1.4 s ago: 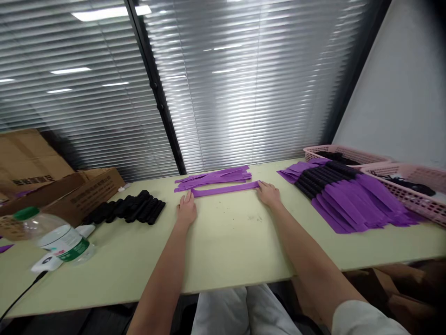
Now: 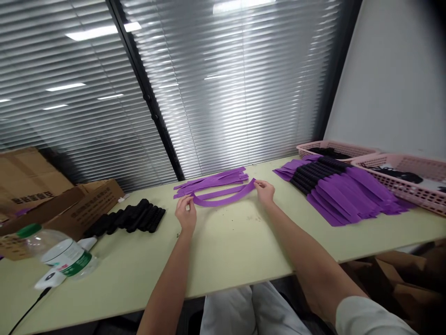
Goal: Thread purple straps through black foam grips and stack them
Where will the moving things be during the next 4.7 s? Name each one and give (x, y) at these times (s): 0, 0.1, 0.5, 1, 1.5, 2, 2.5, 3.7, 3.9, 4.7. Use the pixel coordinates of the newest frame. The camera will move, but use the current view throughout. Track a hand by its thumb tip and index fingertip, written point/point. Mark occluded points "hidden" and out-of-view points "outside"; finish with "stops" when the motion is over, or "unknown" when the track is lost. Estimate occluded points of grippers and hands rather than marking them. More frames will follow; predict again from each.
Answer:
purple strap: (224, 202) (223, 200) (224, 191) (226, 190) (226, 194) (226, 195) (225, 192) (224, 204) stops
black foam grip: (157, 220) (157, 220) (157, 220) (157, 220) (157, 220) (157, 220) (157, 220) (157, 220) (155, 220) (181, 210)
left hand: (191, 199)/(192, 197) (187, 199)/(185, 198) (183, 199)/(181, 197) (185, 199)/(185, 199) (184, 202)/(182, 198) (185, 199)/(183, 198) (183, 199)/(180, 197) (176, 207)/(172, 203) (174, 212)/(165, 206) (182, 214)/(181, 212)
right hand: (254, 182)/(255, 181) (258, 181)/(260, 181) (263, 179)/(265, 178) unknown

